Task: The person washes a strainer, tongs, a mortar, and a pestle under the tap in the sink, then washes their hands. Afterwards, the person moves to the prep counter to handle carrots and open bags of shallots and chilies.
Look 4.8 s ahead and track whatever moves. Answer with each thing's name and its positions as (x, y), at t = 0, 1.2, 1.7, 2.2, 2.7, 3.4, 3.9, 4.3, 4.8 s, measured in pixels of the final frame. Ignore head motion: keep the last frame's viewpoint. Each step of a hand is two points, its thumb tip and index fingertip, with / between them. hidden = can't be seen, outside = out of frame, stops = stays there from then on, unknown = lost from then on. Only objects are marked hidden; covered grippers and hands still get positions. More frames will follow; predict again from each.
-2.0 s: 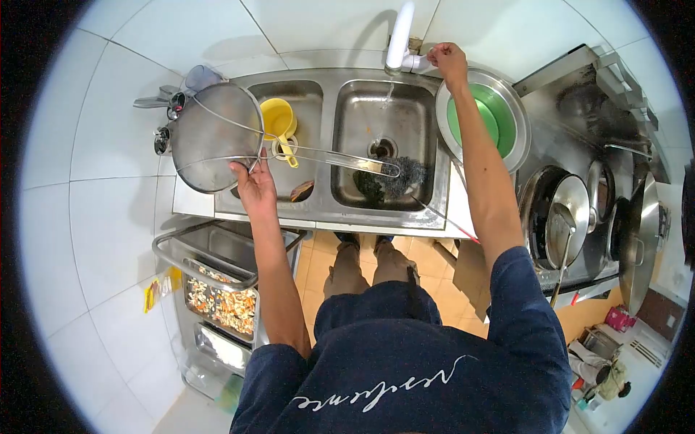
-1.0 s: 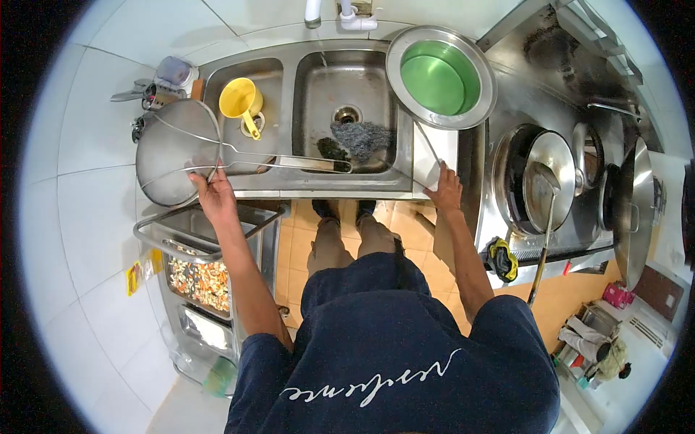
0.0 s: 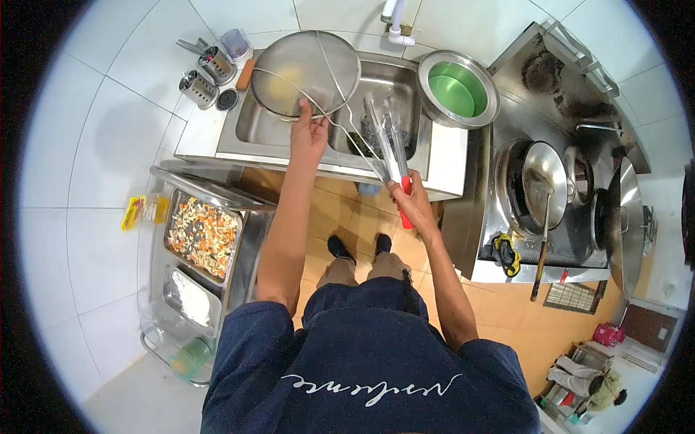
round wire mesh strainer: (307, 76) (320, 285) (316, 394) outside outside outside outside outside outside
red-handled metal tongs: (393, 157) (417, 271) (356, 352) (342, 399) outside outside (261, 418) (261, 420) (256, 417)
left hand: (302, 99)/(308, 95) (332, 333)/(330, 331) (350, 409)/(353, 409) outside outside outside outside outside outside
right hand: (390, 182)/(399, 175) (423, 288)/(417, 285) (379, 369)/(372, 351) (367, 404)/(350, 395) outside outside (245, 432)/(243, 430) outside/(242, 433) outside

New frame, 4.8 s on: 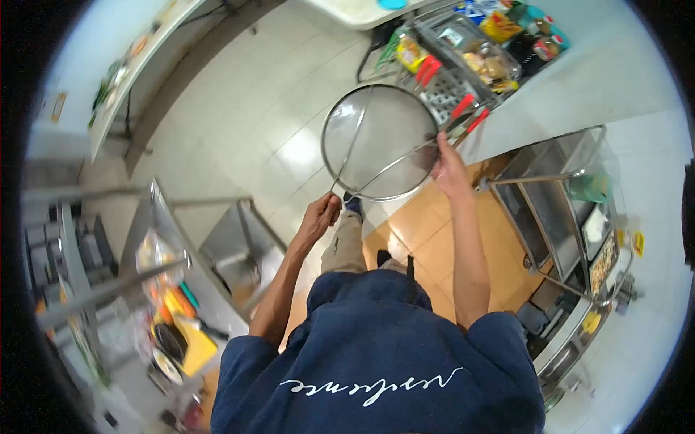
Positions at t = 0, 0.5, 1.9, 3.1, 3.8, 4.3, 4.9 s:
round wire mesh strainer: (380, 142) (372, 283) (288, 384) (284, 370) (223, 343) (225, 348) hidden
left hand: (337, 194)/(338, 208) (326, 304)/(328, 303) (243, 375)/(239, 368) (235, 365)/(231, 359) (219, 371)/(224, 375) (224, 345)/(227, 346) (210, 338)/(216, 335)
right hand: (443, 132)/(428, 134) (418, 259)/(407, 259) (312, 394)/(309, 389) (308, 370)/(303, 366) (255, 361)/(254, 354) (277, 381)/(279, 376) (267, 378)/(272, 372)

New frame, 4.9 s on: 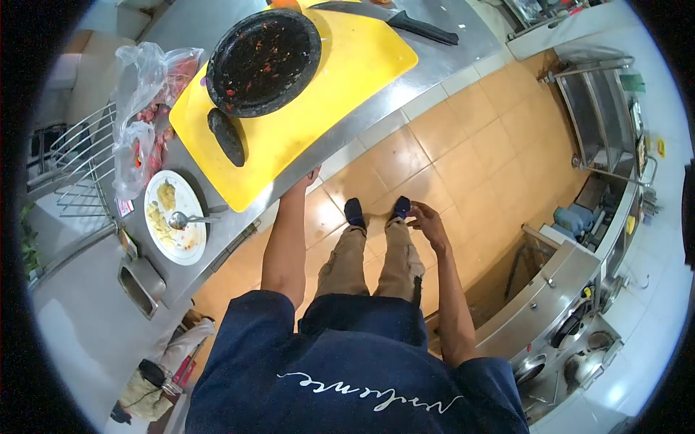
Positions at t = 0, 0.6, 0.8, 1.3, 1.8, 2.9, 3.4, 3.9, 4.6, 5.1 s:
black stone mortar: (264, 63) (264, 63) (264, 63) (263, 63) (266, 64) (551, 147) (606, 202) (619, 227) (625, 238) (620, 247)
dark stone pestle: (226, 137) (226, 137) (226, 137) (226, 137) (220, 129) (477, 86) (598, 138) (630, 168) (638, 190) (635, 213)
left hand: (288, 150)/(302, 144) (292, 150)/(304, 143) (304, 164)/(300, 156) (262, 198)/(281, 190) (233, 130)/(200, 116) (488, 78)/(482, 72) (608, 139)/(599, 133) (636, 174)/(630, 165) (641, 195)/(637, 188) (637, 218)/(635, 212)
right hand: (414, 203)/(411, 201) (397, 112)/(384, 106) (355, 84)/(345, 82) (316, 57)/(312, 64) (295, 68)/(308, 58) (568, 187)/(565, 177) (608, 228)/(603, 226) (620, 242)/(613, 246) (626, 248)/(620, 252) (623, 253)/(617, 258)

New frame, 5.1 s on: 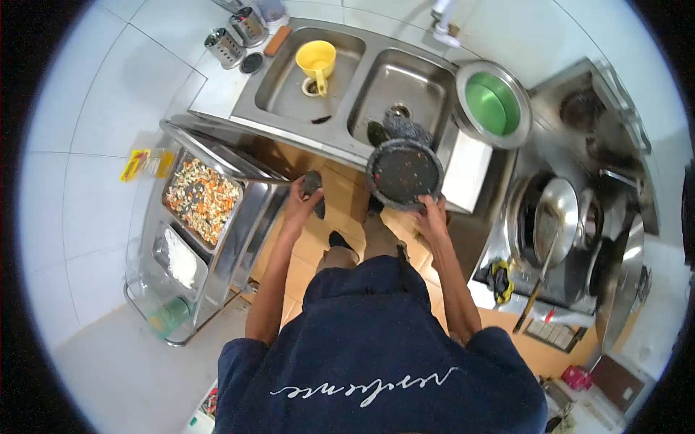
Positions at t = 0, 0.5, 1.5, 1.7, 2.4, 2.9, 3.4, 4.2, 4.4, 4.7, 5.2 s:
black stone mortar: (405, 174) (414, 155) (401, 107) (396, 91) (405, 85) (401, 87) (407, 81) (393, 73) (391, 80) (403, 84) (396, 68)
dark stone pestle: (315, 193) (342, 95) (379, 18) stops
left hand: (321, 187)/(307, 174) (338, 136)/(333, 120) (376, 96)/(368, 106) (373, 86)/(369, 88) (384, 82)/(372, 81) (377, 90)/(377, 94) (415, 87)/(415, 71) (382, 68)/(368, 64) (379, 73)/(370, 76) (390, 84)/(383, 92) (383, 67)/(367, 64)
right hand: (422, 191)/(432, 183) (432, 171)/(441, 166) (426, 119)/(432, 117) (443, 80)/(449, 81) (437, 56)/(440, 48) (425, 89)/(429, 101) (427, 92)/(436, 103) (414, 78)/(405, 83) (415, 82)/(414, 93) (422, 76)/(434, 75) (417, 68)/(419, 71)

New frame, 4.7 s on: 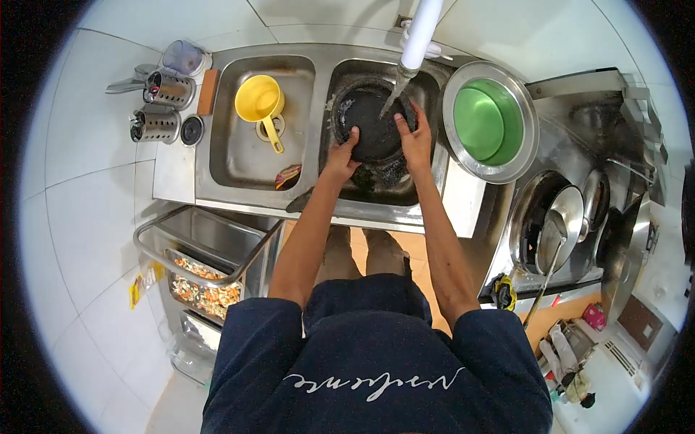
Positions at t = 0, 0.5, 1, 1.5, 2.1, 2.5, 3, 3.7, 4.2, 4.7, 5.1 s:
black stone mortar: (374, 122) (358, 106) (362, 128) (382, 128) (355, 117) (368, 149) (323, 150) (192, 187) (188, 183) (183, 176) (173, 174)
left hand: (357, 126)/(350, 127) (342, 118)/(321, 110) (343, 139)/(335, 131) (361, 115)/(341, 108) (347, 97)/(352, 101) (348, 136)/(349, 136) (301, 156)/(288, 142) (167, 201)/(178, 206) (162, 197)/(174, 199) (160, 189)/(173, 196) (166, 174)/(163, 178)
right hand: (396, 113)/(411, 101) (387, 99)/(390, 94) (388, 140)/(400, 116) (399, 139)/(417, 124) (371, 139)/(375, 102) (374, 182)/(376, 145) (353, 142)/(355, 136) (179, 183)/(189, 154) (178, 178)/(187, 152) (172, 173)/(177, 149) (284, 170)/(287, 164)

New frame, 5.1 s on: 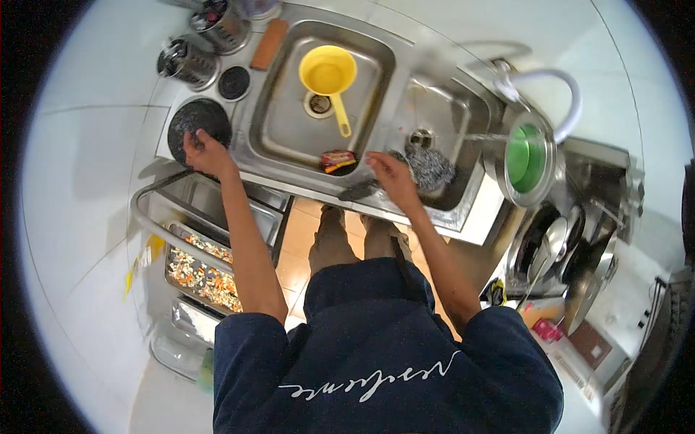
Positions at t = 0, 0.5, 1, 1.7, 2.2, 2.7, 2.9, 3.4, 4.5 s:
black stone mortar: (200, 130) (202, 133) (202, 133) (202, 133) (202, 133) (202, 133) (202, 133) (202, 133) (184, 129)
dark stone pestle: (359, 190) (359, 190) (393, 166) (450, 151) (451, 143) (465, 126) (451, 144) (409, 138) hidden
left hand: (197, 129)/(188, 134) (343, 139)/(330, 131) (402, 175)/(389, 160) (453, 127)/(446, 128) (452, 123)/(444, 122) (483, 126)/(464, 109) (465, 137)/(448, 126) (408, 134)/(399, 116) (197, 145)/(170, 143)
right hand: (370, 160)/(368, 153) (422, 173)/(417, 169) (427, 170)/(419, 165) (446, 157)/(460, 148) (445, 155)/(455, 144) (468, 128)/(449, 122) (457, 146)/(446, 141) (410, 150)/(408, 135) (188, 132)/(193, 112)

